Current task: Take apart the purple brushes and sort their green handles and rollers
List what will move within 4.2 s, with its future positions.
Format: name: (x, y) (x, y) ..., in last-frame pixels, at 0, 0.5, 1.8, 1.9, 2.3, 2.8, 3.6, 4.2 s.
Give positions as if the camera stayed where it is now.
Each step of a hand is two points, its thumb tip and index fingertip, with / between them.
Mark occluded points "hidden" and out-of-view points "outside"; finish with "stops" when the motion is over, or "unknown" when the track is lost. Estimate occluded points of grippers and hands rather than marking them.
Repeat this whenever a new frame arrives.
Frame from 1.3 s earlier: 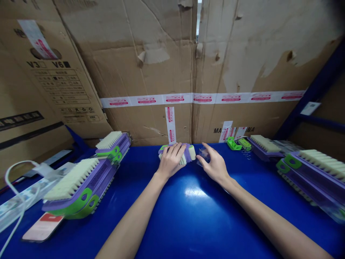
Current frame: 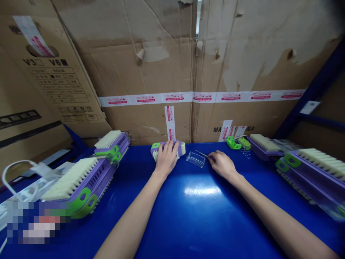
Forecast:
thin screwdriver: (205, 155) (201, 151) (194, 157) (194, 157) (197, 154) (195, 159) (211, 154) (205, 150)
cream roller: (183, 149) (184, 149) (185, 150) (185, 150) (185, 151) (185, 151) (186, 149) (190, 147)
left hand: (177, 155)/(179, 142) (183, 151)/(181, 145) (186, 150)/(185, 146) (185, 150)/(185, 146) (187, 151)/(186, 146) (187, 150)/(186, 147) (189, 149)/(186, 146) (193, 143)/(190, 141)
right hand: (211, 158)/(208, 158) (204, 153)/(199, 152) (197, 162)/(196, 164) (196, 162)/(195, 164) (197, 157)/(195, 162) (194, 161)/(193, 166) (214, 157)/(213, 156) (204, 151)/(205, 143)

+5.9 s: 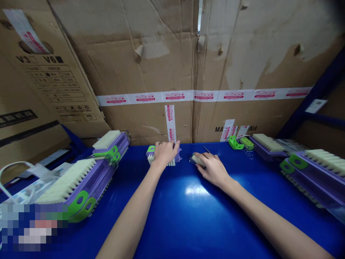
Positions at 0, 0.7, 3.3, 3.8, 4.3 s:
clear plastic cover: (196, 162) (192, 171) (236, 188) stops
cream roller: (198, 160) (194, 170) (236, 187) stops
right hand: (199, 164)/(194, 154) (195, 176)/(190, 167) (255, 138)/(265, 144) (257, 141)/(268, 140) (261, 137)/(272, 131)

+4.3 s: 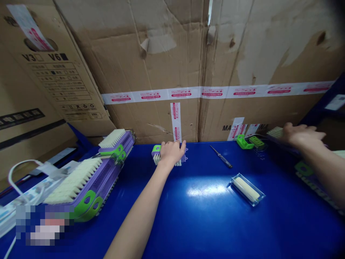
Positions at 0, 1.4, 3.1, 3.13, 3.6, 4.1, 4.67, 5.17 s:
right hand: (274, 136)/(285, 130) (277, 139)/(282, 138) (269, 138)/(272, 132) (268, 136)/(271, 131) (257, 141)/(258, 144) (256, 142)/(261, 146) (240, 179)/(235, 169) unknown

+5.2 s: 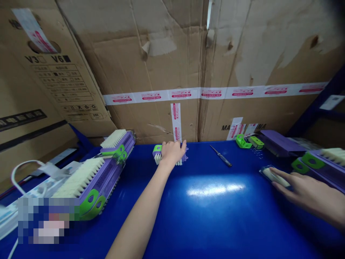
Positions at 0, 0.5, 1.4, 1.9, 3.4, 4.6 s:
purple brush with white bristles: (170, 155) (170, 154) (170, 155) (170, 155) (185, 154) (189, 153)
left hand: (185, 141)/(180, 146) (186, 141)/(180, 147) (186, 141)/(180, 147) (186, 141)/(180, 147) (180, 144)/(178, 141) (182, 158)/(182, 142)

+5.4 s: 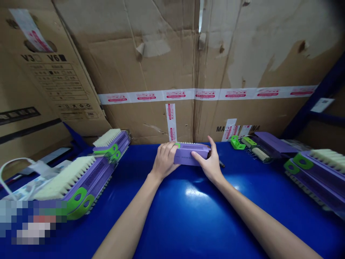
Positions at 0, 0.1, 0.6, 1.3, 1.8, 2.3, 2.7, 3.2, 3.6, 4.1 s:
right hand: (193, 152)/(207, 136) (193, 151)/(206, 137) (192, 151)/(201, 139) (189, 150)/(197, 138) (195, 147)/(198, 140) stops

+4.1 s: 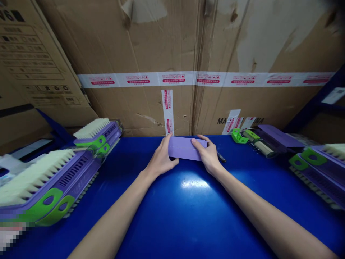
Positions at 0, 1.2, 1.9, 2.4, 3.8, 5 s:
purple brush with white bristles: (187, 149) (188, 149) (190, 146) (193, 142) (189, 151) (186, 151)
small green plastic insert: hidden hidden hidden (159, 114) (202, 134) (220, 127)
left hand: (176, 157)/(174, 133) (166, 153)/(160, 131) (178, 155)/(178, 151) (146, 130)/(146, 131) (181, 152)/(178, 139) (177, 143)/(181, 148)
right hand: (193, 140)/(197, 135) (195, 139)/(197, 136) (198, 137)/(198, 137) (204, 135)/(201, 135) (203, 139)/(202, 131) (221, 133)/(219, 129)

